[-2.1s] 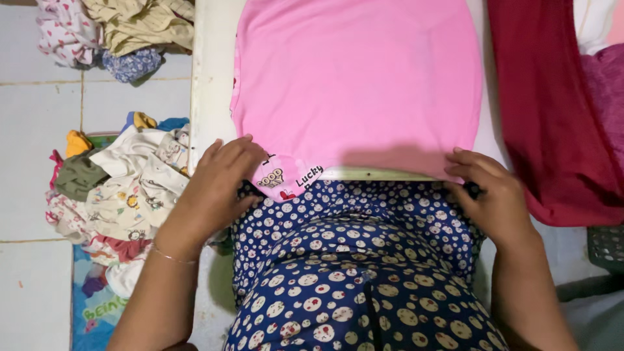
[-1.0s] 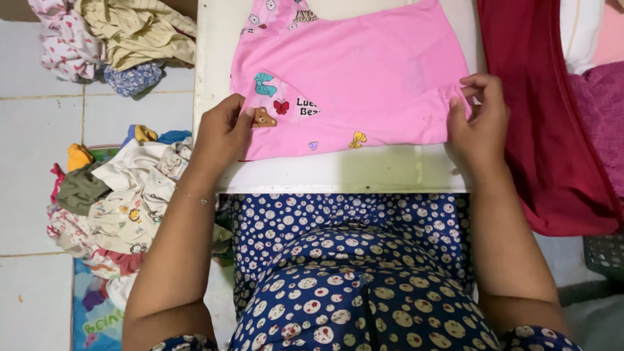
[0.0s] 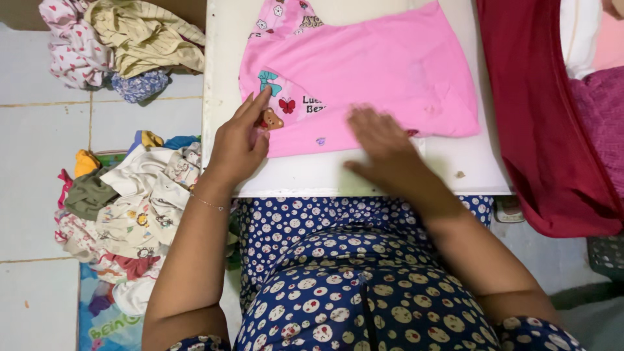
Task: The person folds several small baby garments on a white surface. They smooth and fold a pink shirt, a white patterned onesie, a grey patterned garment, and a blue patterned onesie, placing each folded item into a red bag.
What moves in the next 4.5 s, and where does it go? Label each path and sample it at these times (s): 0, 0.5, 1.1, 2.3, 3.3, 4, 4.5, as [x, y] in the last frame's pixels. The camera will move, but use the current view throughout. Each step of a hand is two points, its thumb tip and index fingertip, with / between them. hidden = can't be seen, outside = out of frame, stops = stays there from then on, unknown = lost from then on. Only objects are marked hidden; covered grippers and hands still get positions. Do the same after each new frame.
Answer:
pink cartoon-print shirt: [359, 86] [358, 86] [365, 94] [364, 92] [344, 94] [353, 113] [351, 115]
left hand: [262, 138]/[265, 89] [268, 138]/[283, 99] [267, 144]/[276, 104] [265, 152]/[270, 103] [253, 34]/[245, 29] [273, 152]/[260, 132] [266, 136]/[252, 123]
right hand: [343, 166]/[349, 114] [397, 105]/[391, 84] [312, 96]/[306, 90] [305, 93]/[303, 81] [443, 15]/[442, 16] [454, 130]/[448, 121] [408, 132]/[415, 107]

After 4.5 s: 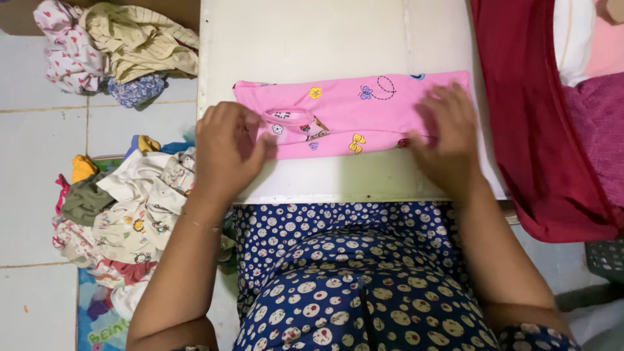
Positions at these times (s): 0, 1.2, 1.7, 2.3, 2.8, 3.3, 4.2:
pink cartoon-print shirt: [351, 115] [343, 108] [341, 111] [344, 113] [345, 108] [341, 115] [336, 105]
left hand: [266, 135]/[252, 123] [349, 81]/[345, 36] [289, 187]/[321, 168] [323, 186]/[317, 176] [317, 166]/[326, 156] [328, 199]/[328, 184] [319, 179]/[324, 146]
right hand: [408, 132]/[415, 107] [365, 214]/[354, 187] [370, 206]/[351, 183] [371, 176]/[368, 167] [369, 159]/[366, 152] [376, 196]/[373, 177] [366, 174]/[364, 145]

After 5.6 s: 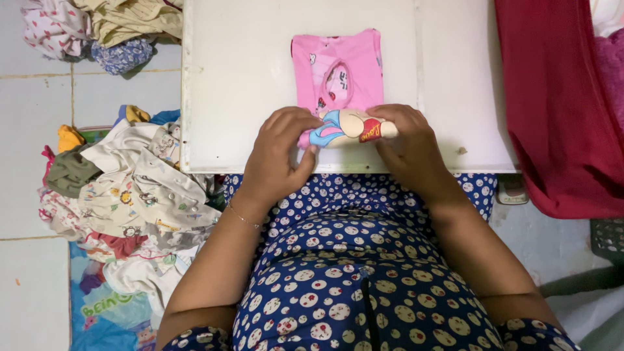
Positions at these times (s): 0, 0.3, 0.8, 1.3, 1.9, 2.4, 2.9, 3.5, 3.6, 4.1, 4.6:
pink cartoon-print shirt: [341, 96] [345, 109] [345, 119] [355, 122] [354, 119] [347, 132] [582, 118] outside outside outside hidden
left hand: [313, 148]/[319, 125] [324, 151]/[315, 124] [313, 129]/[304, 107] [329, 153]/[309, 91] [339, 151]/[323, 98] [333, 157]/[310, 88] [331, 154]/[318, 105] [327, 148]/[317, 106] [325, 147]/[315, 105] [327, 143]/[317, 101] [277, 157]/[266, 126]
right hand: [378, 140]/[372, 114] [382, 124]/[387, 114] [378, 131]/[392, 94] [391, 119]/[391, 98] [377, 125]/[383, 86] [357, 158]/[365, 120] [569, 133]/outside outside outside outside [402, 120]/[409, 112]

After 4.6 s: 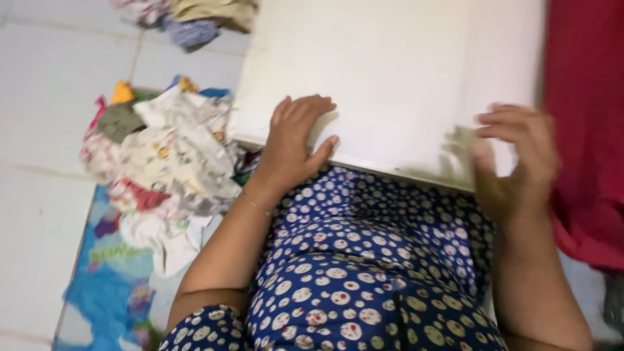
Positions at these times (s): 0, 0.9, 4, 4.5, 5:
white animal-print buttoned onesie: [180, 156] [188, 131] hidden [436, 21] [416, 23]
left hand: [332, 141]/[331, 108] [188, 121]/[183, 121] unknown
right hand: [474, 139]/[484, 133] [377, 142]/[383, 114] [398, 105]/[402, 73] outside [509, 3]/outside

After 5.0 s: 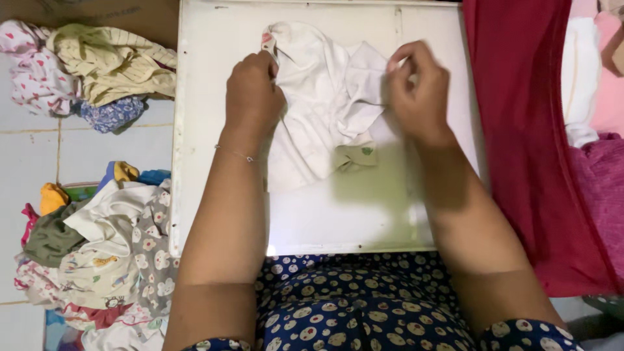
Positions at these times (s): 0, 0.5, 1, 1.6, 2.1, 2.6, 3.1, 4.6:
white animal-print buttoned onesie: [322, 102] [332, 92] [329, 100] [329, 97] [337, 101] [354, 87] [341, 96] [347, 97]
left hand: [267, 85]/[273, 76] [254, 61]/[251, 58] [277, 52]/[274, 62] [279, 57]/[279, 77] [301, 71]/[297, 86] [296, 66]/[286, 87] [307, 60]/[290, 71] [327, 88]/[334, 73]
right hand: [390, 69]/[391, 65] [439, 44]/[456, 39] [365, 90]/[383, 53] [380, 97]/[384, 103] [386, 57]/[388, 82] [433, 33]/[434, 23] [380, 66]/[392, 53] [367, 80]/[372, 81]

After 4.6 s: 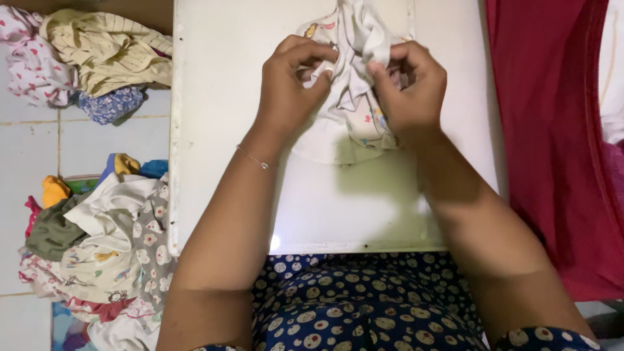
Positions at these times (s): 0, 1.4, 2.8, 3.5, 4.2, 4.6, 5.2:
left hand: [328, 76]/[335, 60] [350, 78]/[345, 78] [343, 96]/[335, 86] [339, 93]/[339, 77] [346, 93]/[353, 69] [343, 80]/[350, 60] [347, 76]/[350, 53]
right hand: [369, 68]/[375, 68] [356, 80]/[359, 74] [373, 85]/[377, 77] [384, 63]/[380, 60] [370, 73]/[373, 67] [358, 78]/[360, 73] [353, 79]/[356, 74]

